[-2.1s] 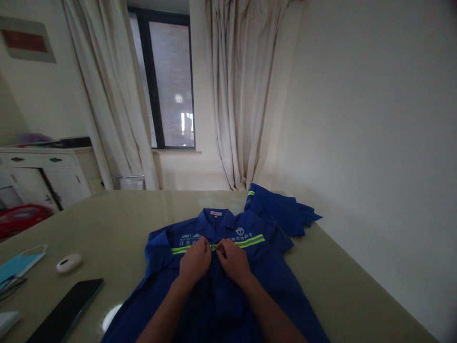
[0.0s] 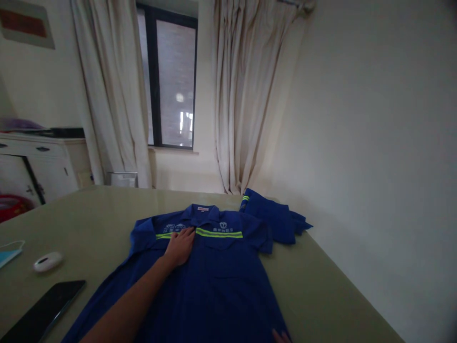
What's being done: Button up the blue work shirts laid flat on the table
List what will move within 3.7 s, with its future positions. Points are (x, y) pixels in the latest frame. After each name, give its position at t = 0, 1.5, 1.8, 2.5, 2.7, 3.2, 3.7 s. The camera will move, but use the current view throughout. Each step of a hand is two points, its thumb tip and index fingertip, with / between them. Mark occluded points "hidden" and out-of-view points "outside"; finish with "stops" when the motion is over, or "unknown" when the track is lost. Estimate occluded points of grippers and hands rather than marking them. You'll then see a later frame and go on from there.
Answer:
blue work shirt with reflective stripes: (196, 269) (134, 235) (120, 231) stops
blue work shirt with reflective stripes: (273, 215) (273, 215) (273, 215) (276, 227) (264, 290) (251, 300) (219, 299)
left hand: (193, 239)/(201, 233) (151, 247)/(147, 233) (157, 248)/(158, 236) (180, 277)/(189, 261) (205, 298)/(221, 280) (208, 279)/(216, 263) (145, 258)/(145, 241)

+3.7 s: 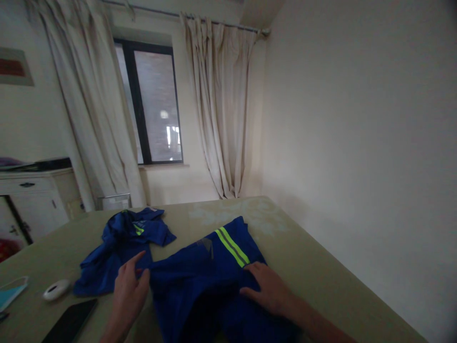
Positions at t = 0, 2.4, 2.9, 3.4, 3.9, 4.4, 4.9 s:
blue work shirt with reflective stripes: (218, 284) (260, 273) (239, 269) (223, 271) (235, 259) (231, 253) (231, 250)
left hand: (150, 268)/(148, 254) (238, 265)/(232, 250) (168, 252)/(173, 254) (159, 241)/(151, 232) (199, 289)/(202, 265) (205, 258)/(203, 245) (194, 287)/(199, 277)
right hand: (242, 292)/(244, 269) (229, 188)/(228, 184) (247, 239)/(247, 230) (282, 268)/(279, 256) (266, 235)/(260, 226) (231, 292)/(223, 267) (220, 259)/(218, 248)

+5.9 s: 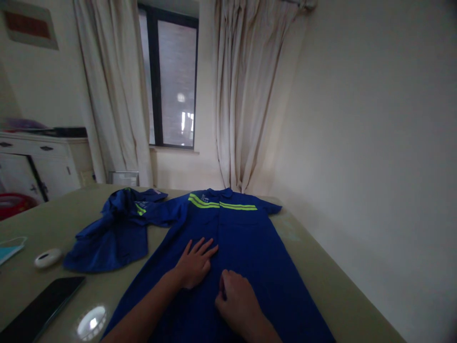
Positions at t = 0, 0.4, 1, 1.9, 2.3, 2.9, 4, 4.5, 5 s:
left hand: (209, 261)/(218, 248) (203, 259)/(212, 259) (219, 331)/(224, 310) (227, 283)/(223, 292) (225, 285)/(232, 276) (225, 277)/(231, 281) (223, 282)/(226, 282) (226, 282)/(228, 274) (221, 281)/(231, 275)
right hand: (223, 294)/(221, 287) (234, 278)/(232, 279) (233, 276)/(231, 269) (232, 269)/(233, 277) (233, 267)/(234, 272) (233, 277)/(227, 275) (232, 281)/(229, 279) (231, 276)/(229, 276) (230, 272)/(232, 276)

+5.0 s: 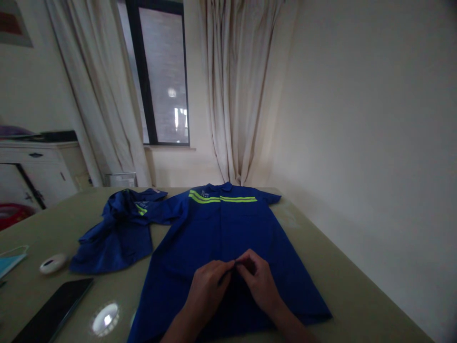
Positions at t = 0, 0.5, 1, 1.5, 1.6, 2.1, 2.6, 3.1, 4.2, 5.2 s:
blue work shirt with reflective stripes: (222, 241) (226, 242) (224, 244) (227, 243) (226, 243) (227, 245) (227, 242) (228, 243) (224, 253) (227, 253)
left hand: (227, 271)/(236, 264) (231, 276)/(233, 284) (220, 266)/(230, 261) (232, 261)/(236, 260) (231, 263)/(234, 261) (229, 258)/(231, 263) (228, 251)/(230, 257) (228, 252)/(234, 255) (214, 250)/(220, 256) (224, 250)/(230, 252)
right hand: (235, 262)/(237, 265) (258, 256)/(259, 267) (232, 269)/(230, 258) (239, 262)/(234, 254) (240, 260)/(235, 256) (235, 270)/(235, 265) (235, 262)/(232, 262) (235, 257)/(236, 260) (229, 255)/(227, 257) (233, 250)/(232, 252)

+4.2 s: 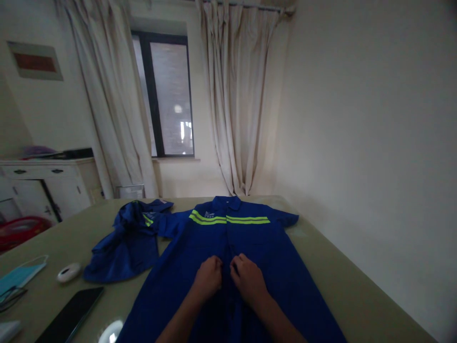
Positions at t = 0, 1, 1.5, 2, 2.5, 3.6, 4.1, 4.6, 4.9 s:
blue work shirt with reflective stripes: (228, 264) (231, 264) (233, 269) (229, 271) (231, 271) (233, 282) (231, 283) (229, 280) (229, 279)
left hand: (218, 261)/(224, 267) (228, 260)/(234, 262) (231, 266)/(232, 272) (224, 262)/(226, 264) (226, 251)/(227, 256) (229, 264)/(229, 269) (224, 249)/(223, 253) (223, 242)/(225, 244) (223, 242)/(226, 244)
right hand: (233, 266)/(231, 268) (237, 260)/(236, 262) (242, 264)/(234, 261) (230, 257)/(228, 260) (231, 257)/(230, 261) (238, 258)/(234, 256) (231, 250)/(227, 248) (227, 247)/(227, 249) (228, 245)/(226, 248)

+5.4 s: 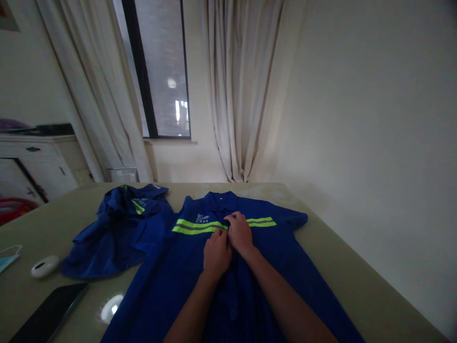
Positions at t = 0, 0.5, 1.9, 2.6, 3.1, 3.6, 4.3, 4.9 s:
left hand: (227, 239)/(230, 239) (224, 217)/(222, 218) (221, 211)/(222, 214) stops
right hand: (231, 224)/(225, 217) (228, 216)/(227, 215) (224, 215)/(225, 217) stops

